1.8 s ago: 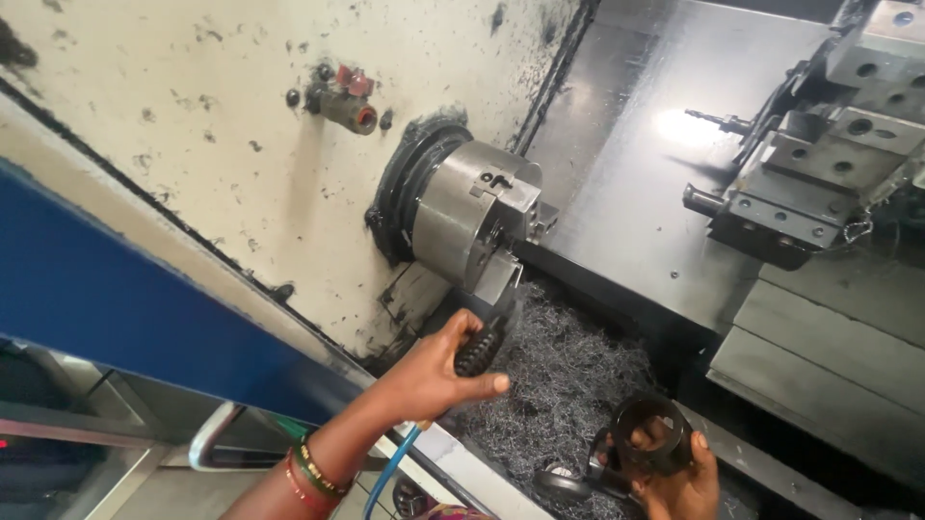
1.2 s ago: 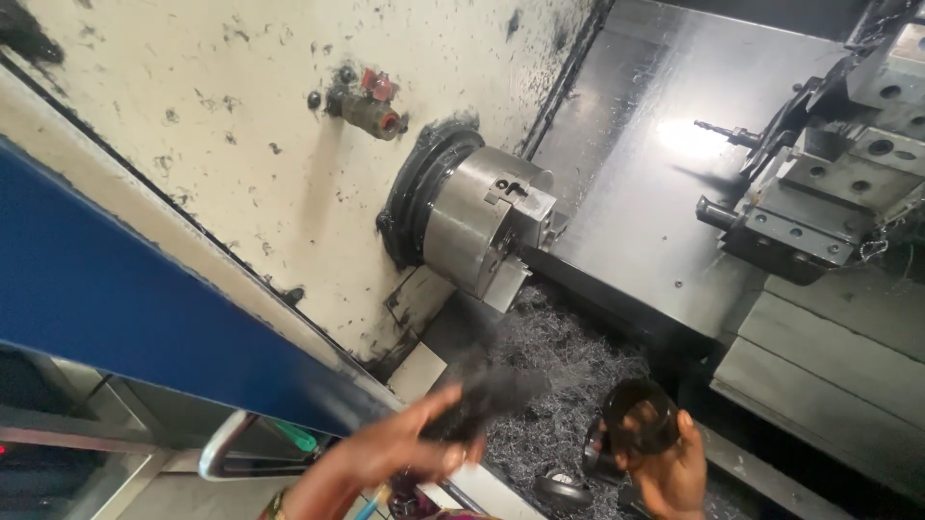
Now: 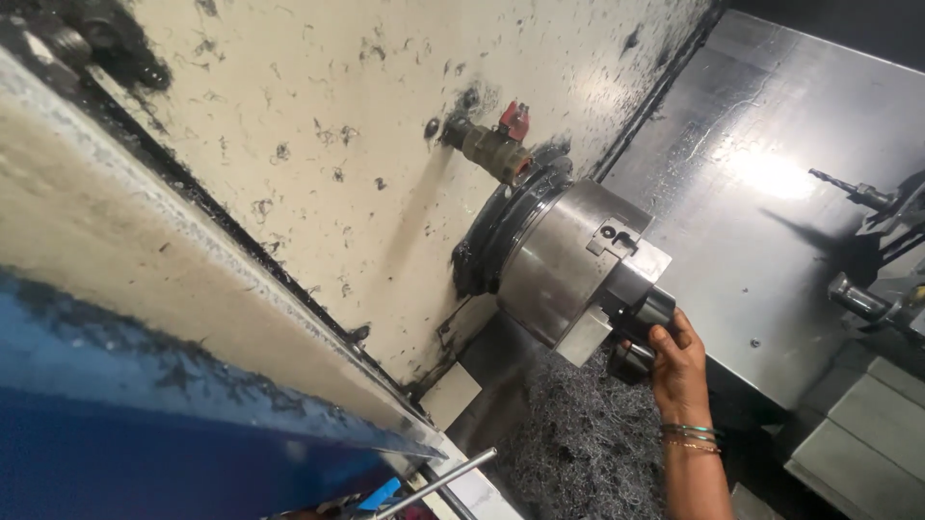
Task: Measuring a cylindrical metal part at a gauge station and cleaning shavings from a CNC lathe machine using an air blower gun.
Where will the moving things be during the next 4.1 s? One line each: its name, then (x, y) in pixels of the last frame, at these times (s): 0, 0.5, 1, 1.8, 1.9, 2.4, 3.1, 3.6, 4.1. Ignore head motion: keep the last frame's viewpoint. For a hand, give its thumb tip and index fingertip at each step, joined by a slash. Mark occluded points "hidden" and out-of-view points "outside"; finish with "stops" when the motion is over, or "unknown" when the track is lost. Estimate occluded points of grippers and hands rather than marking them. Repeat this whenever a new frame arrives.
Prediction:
black air blower gun: (339, 508) outside (338, 503) (321, 514) (324, 519) outside stops
dark metal ring: (630, 361) (636, 375) (654, 351) (648, 356) (648, 362) (648, 375) stops
right hand: (656, 327)/(659, 300) (642, 319)/(655, 301) (646, 311)/(649, 293) (640, 307)/(655, 295) (638, 311)/(655, 294) (634, 317)/(650, 296) stops

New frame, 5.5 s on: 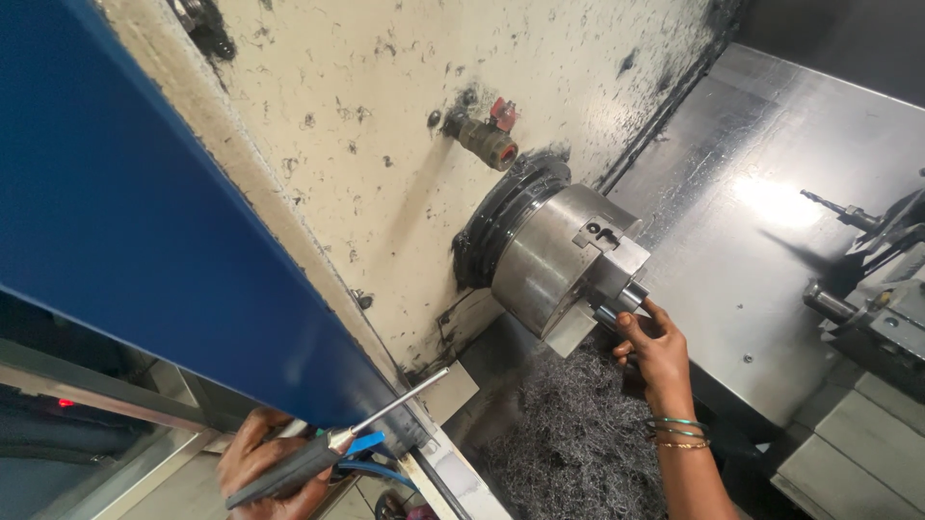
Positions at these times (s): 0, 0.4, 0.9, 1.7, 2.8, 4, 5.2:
black air blower gun: (292, 471) (290, 473) (287, 465) (300, 456) (334, 406) outside outside
dark metal ring: (633, 377) (632, 377) (618, 394) outside outside outside outside
blue sliding lathe door with window: (130, 224) (130, 224) (130, 224) (130, 224) (302, 357) (371, 514) outside
left hand: (328, 456)/(313, 439) (331, 456)/(316, 434) (331, 446)/(315, 432) (328, 454)/(313, 429) (336, 447)/(333, 400) outside outside
right hand: (619, 315)/(641, 303) (619, 316)/(640, 301) (603, 344)/(619, 321) (638, 483)/(623, 498) unknown

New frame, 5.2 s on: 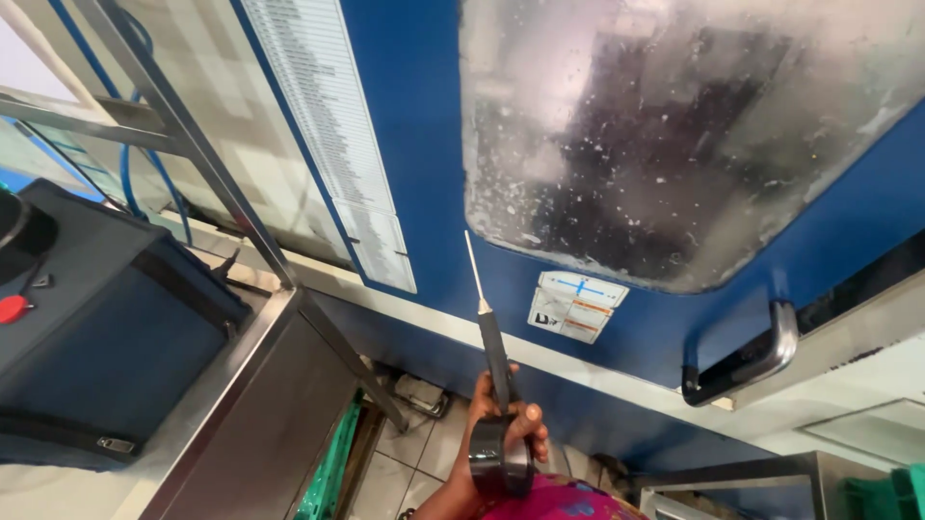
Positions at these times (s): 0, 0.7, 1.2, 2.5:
black air blower gun: (494, 354) (481, 350) (484, 343) (637, 403)
dark metal ring: (500, 455) (489, 450) (488, 443) (468, 343)
left hand: (540, 403)/(516, 368) (526, 395)/(502, 364) (525, 390)/(502, 359) (485, 317)/(481, 303)

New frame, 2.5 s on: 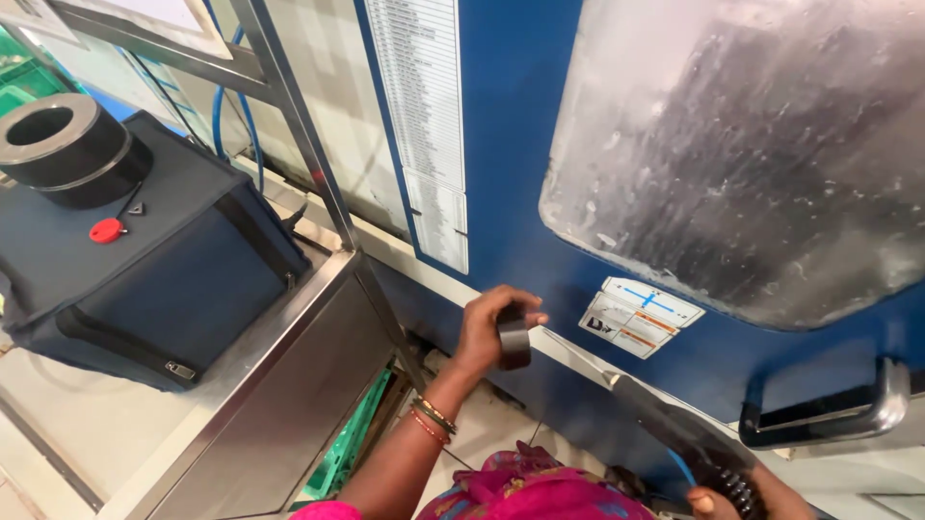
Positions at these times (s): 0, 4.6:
black air blower gun: (679, 430) (473, 509)
dark metal ring: (513, 337) outside
left hand: (535, 313)/(533, 299) outside
right hand: (692, 484)/(706, 445) (524, 504)/(515, 457)

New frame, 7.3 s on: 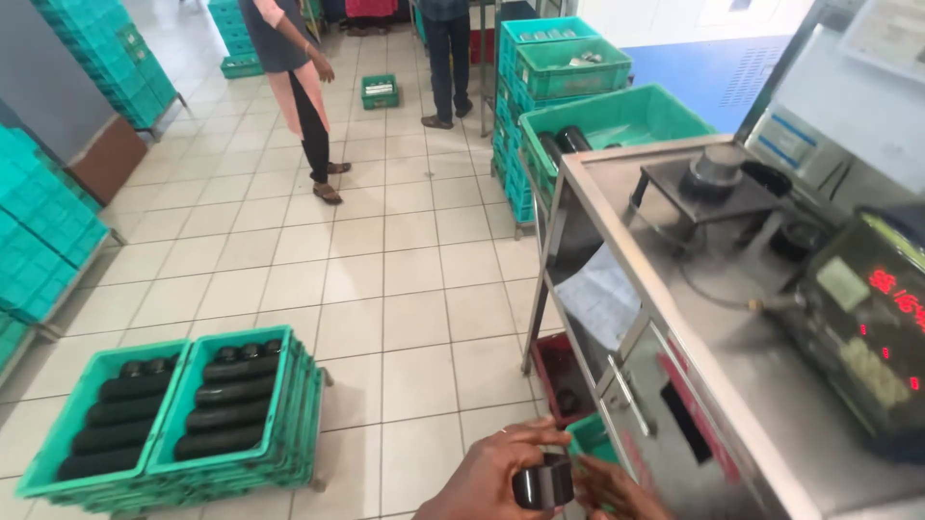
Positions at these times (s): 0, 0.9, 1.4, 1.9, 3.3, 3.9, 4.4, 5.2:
dark metal ring: (543, 482) (607, 265) (722, 158) (737, 153) (714, 166) (718, 167) (726, 141) (625, 119)
small black cloth: hidden (669, 163) (669, 163) (669, 163) (669, 163) (669, 163) (669, 163) (670, 192)
left hand: (555, 503)/(543, 477) (581, 239)/(604, 227) (675, 178)/(678, 181) (689, 183)/(688, 202) (682, 185)/(674, 202) (680, 180)/(679, 201) (680, 128)/(703, 77) (626, 107)/(638, 113)
right hand: (593, 502)/(583, 457) (597, 288)/(637, 281) (691, 160)/(753, 143) (710, 152)/(765, 140) (691, 168)/(749, 144) (678, 176)/(750, 149) (696, 143)/(761, 122) (671, 189)/(684, 190)

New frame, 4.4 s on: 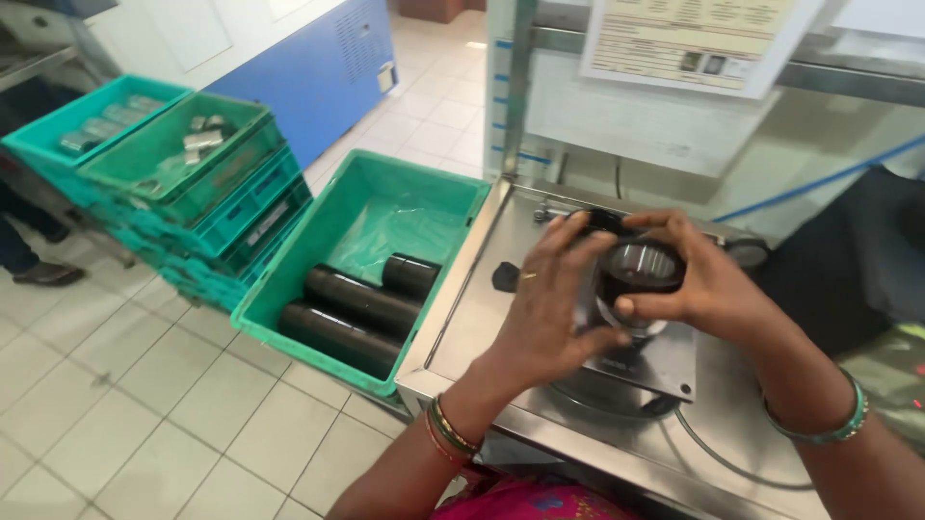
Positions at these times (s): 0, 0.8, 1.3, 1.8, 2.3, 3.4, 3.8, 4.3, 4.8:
dark metal ring: (640, 274) (421, 259) (465, 257) (465, 259) (420, 261) (421, 268) (460, 281) (469, 294) (426, 289)
small black cloth: (506, 276) (511, 282) (508, 260) (511, 271) (492, 288) (486, 301) (480, 293) (467, 294) (452, 295)
left hand: (625, 324)/(591, 235) (408, 244)/(425, 239) (458, 234)/(462, 237) (460, 235)/(466, 238) (409, 237)/(421, 235) (411, 246)/(428, 239) (456, 260)/(471, 255) (474, 308)/(472, 258) (414, 264)/(451, 281)
right hand: (622, 304)/(637, 220) (508, 277)/(517, 268) (521, 240)/(527, 244) (525, 240)/(530, 233) (499, 268)/(497, 262) (493, 316)/(494, 309) (481, 287)/(488, 267) (500, 272)/(499, 262) (460, 313)/(451, 300)

